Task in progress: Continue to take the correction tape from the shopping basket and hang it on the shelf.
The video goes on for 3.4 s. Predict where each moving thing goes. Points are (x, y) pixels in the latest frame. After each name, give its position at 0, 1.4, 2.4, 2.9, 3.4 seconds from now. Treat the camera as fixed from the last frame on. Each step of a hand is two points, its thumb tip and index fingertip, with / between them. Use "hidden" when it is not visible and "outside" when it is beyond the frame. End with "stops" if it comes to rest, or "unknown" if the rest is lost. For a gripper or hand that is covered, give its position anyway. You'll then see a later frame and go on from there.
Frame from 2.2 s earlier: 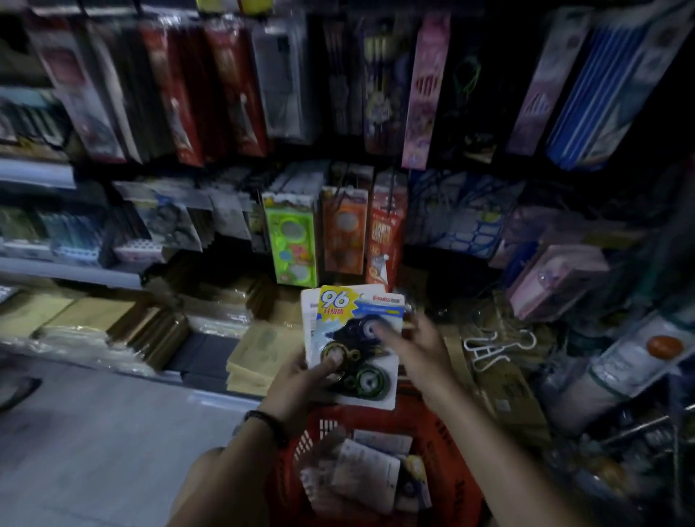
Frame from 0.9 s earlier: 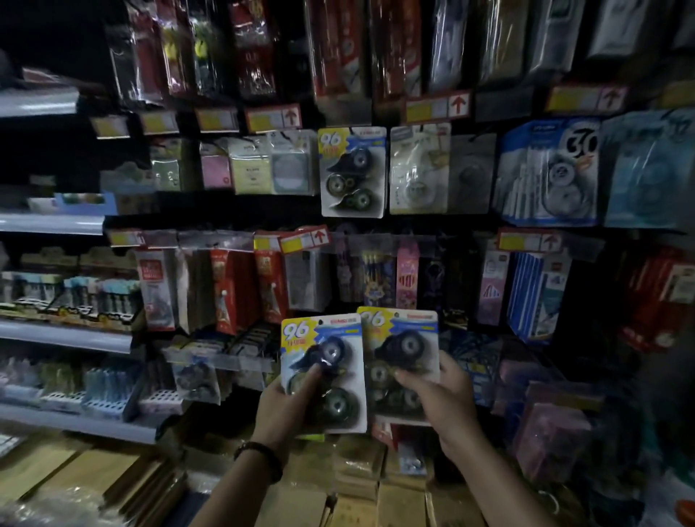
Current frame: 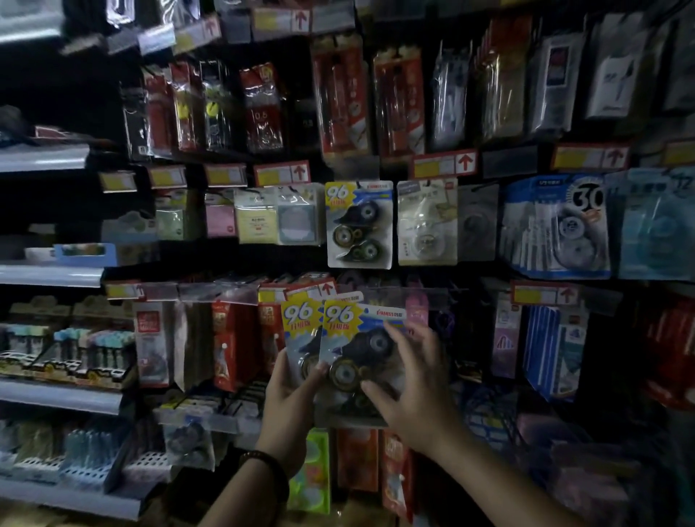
correction tape pack with yellow 96 label: (361, 364) (355, 224) (355, 198) hidden hidden
correction tape pack with yellow 96 label: (304, 342) (279, 262) (326, 254) (357, 220) (358, 227)
left hand: (326, 361)/(318, 339) (277, 275)/(265, 257) (315, 276)/(286, 249) (319, 280)/(301, 249) (324, 293)/(318, 272)
right hand: (363, 383)/(383, 325) (356, 263)/(349, 208) (332, 296)/(331, 229) (367, 264)/(362, 200) (365, 263)/(357, 206)

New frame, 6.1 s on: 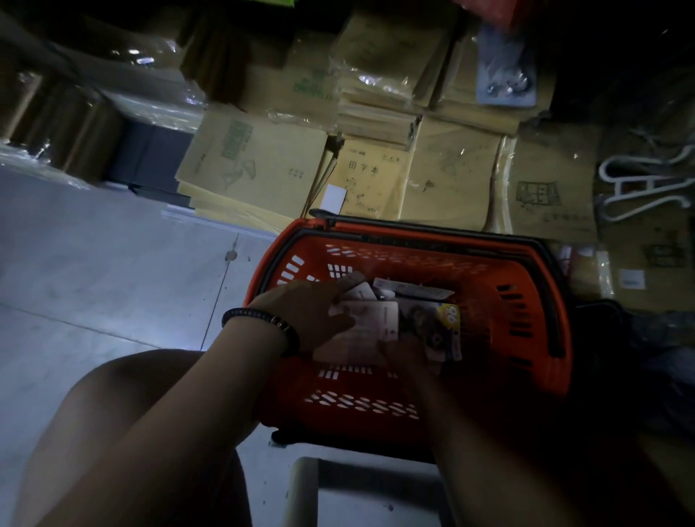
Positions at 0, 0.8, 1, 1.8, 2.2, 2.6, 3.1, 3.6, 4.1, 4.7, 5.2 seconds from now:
correction tape pack with yellow 96 label: (358, 332) (386, 388) (424, 413) hidden hidden hidden hidden hidden hidden hidden hidden
left hand: (355, 313)/(355, 280) (358, 420)/(375, 321) (372, 451)/(382, 359) unknown
right hand: (378, 343)/(388, 340) (485, 316)/(468, 276) (594, 290)/(575, 230) unknown

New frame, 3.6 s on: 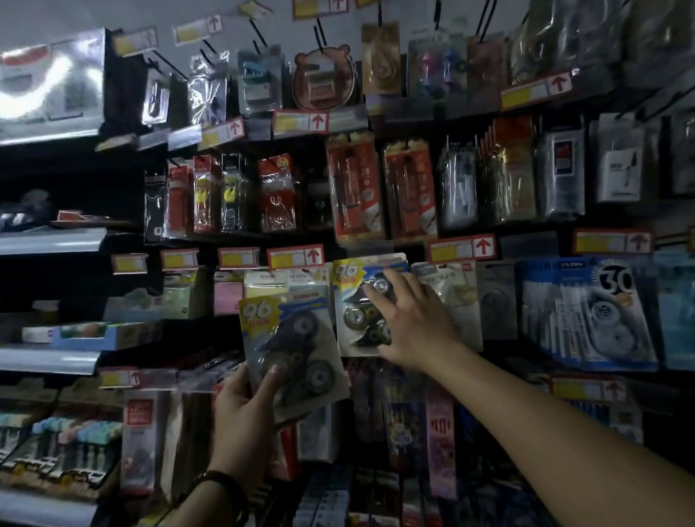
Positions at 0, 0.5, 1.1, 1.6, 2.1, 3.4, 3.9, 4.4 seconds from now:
correction tape pack with yellow 96 label: (371, 305) (375, 308) (377, 286) hidden hidden hidden hidden hidden
correction tape pack with yellow 96 label: (293, 352) (309, 352) (332, 345) (369, 318) (372, 307) hidden hidden hidden
left hand: (279, 366)/(282, 355) (293, 365)/(297, 354) (315, 355)/(319, 345) (336, 363)/(324, 336) (334, 382)/(325, 362) outside unknown
right hand: (377, 346)/(369, 278) (374, 347)/(370, 282) (346, 395)/(345, 308) (369, 369)/(370, 299) (368, 349)/(368, 286) outside outside outside

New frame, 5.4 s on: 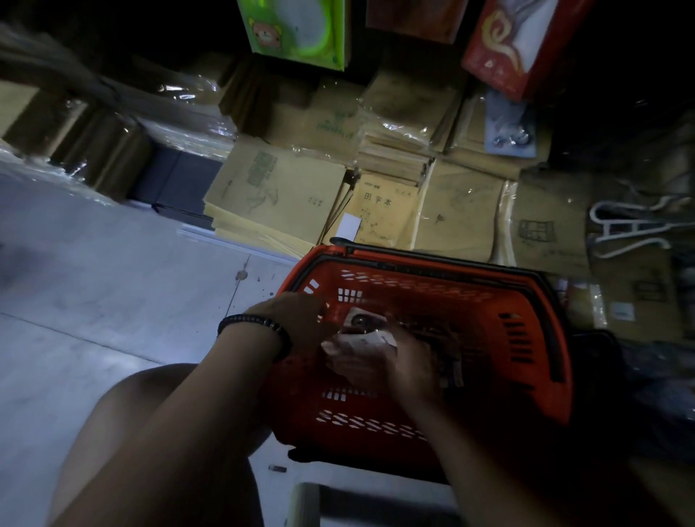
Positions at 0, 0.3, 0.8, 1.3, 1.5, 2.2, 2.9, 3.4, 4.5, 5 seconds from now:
correction tape pack with yellow 96 label: (362, 354) (401, 363) hidden hidden hidden hidden hidden hidden hidden hidden
left hand: (341, 321)/(331, 313) (348, 304)/(345, 295) (432, 393)/(401, 329) unknown
right hand: (386, 343)/(382, 329) (426, 340)/(421, 339) (676, 383)/outside unknown

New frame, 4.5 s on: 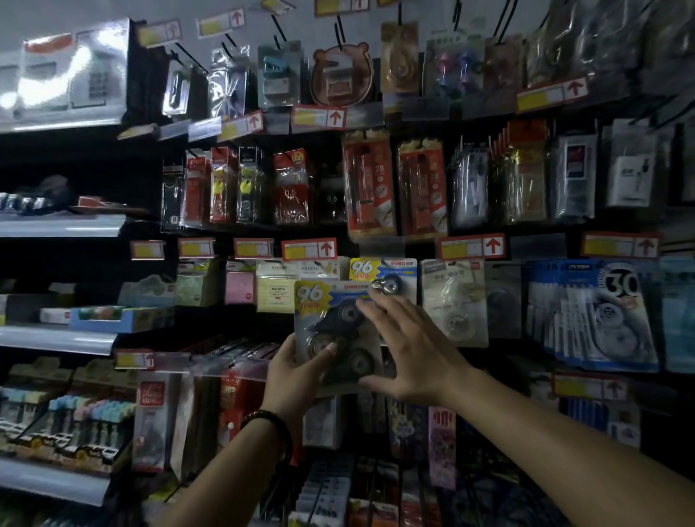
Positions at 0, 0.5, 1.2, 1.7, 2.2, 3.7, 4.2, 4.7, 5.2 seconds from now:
correction tape pack with yellow 96 label: (337, 337) (370, 327) (384, 302) stops
left hand: (338, 347)/(328, 334) (334, 346)/(321, 333) (342, 379)/(343, 365) (345, 406)/(343, 390) outside outside outside outside outside
right hand: (358, 378)/(361, 299) (379, 374)/(373, 305) (389, 341)/(385, 282) (398, 338)/(392, 293) (404, 520)/(405, 490) unknown

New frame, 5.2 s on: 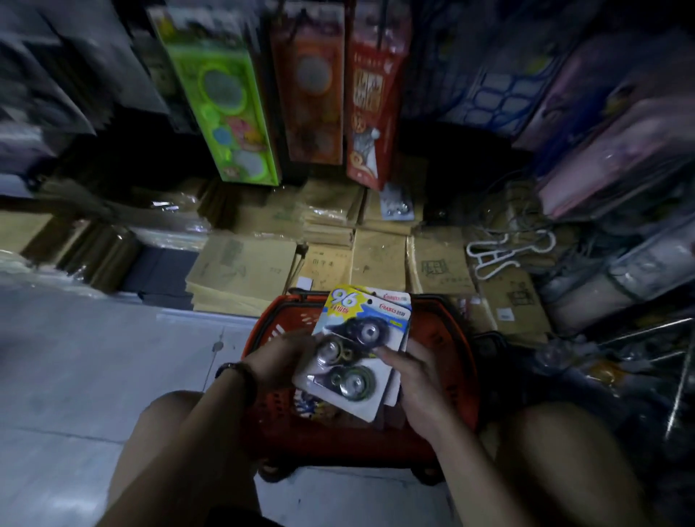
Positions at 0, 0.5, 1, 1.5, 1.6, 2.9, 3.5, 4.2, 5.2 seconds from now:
correction tape pack with yellow 96 label: (353, 351) (324, 295) hidden hidden hidden hidden hidden hidden hidden
correction tape pack with yellow 96 label: (394, 348) (267, 217) hidden hidden hidden hidden hidden hidden hidden
left hand: (331, 343)/(340, 344) (299, 294)/(302, 271) outside unknown
right hand: (375, 353)/(372, 336) (369, 290)/(403, 215) (323, 139)/outside unknown

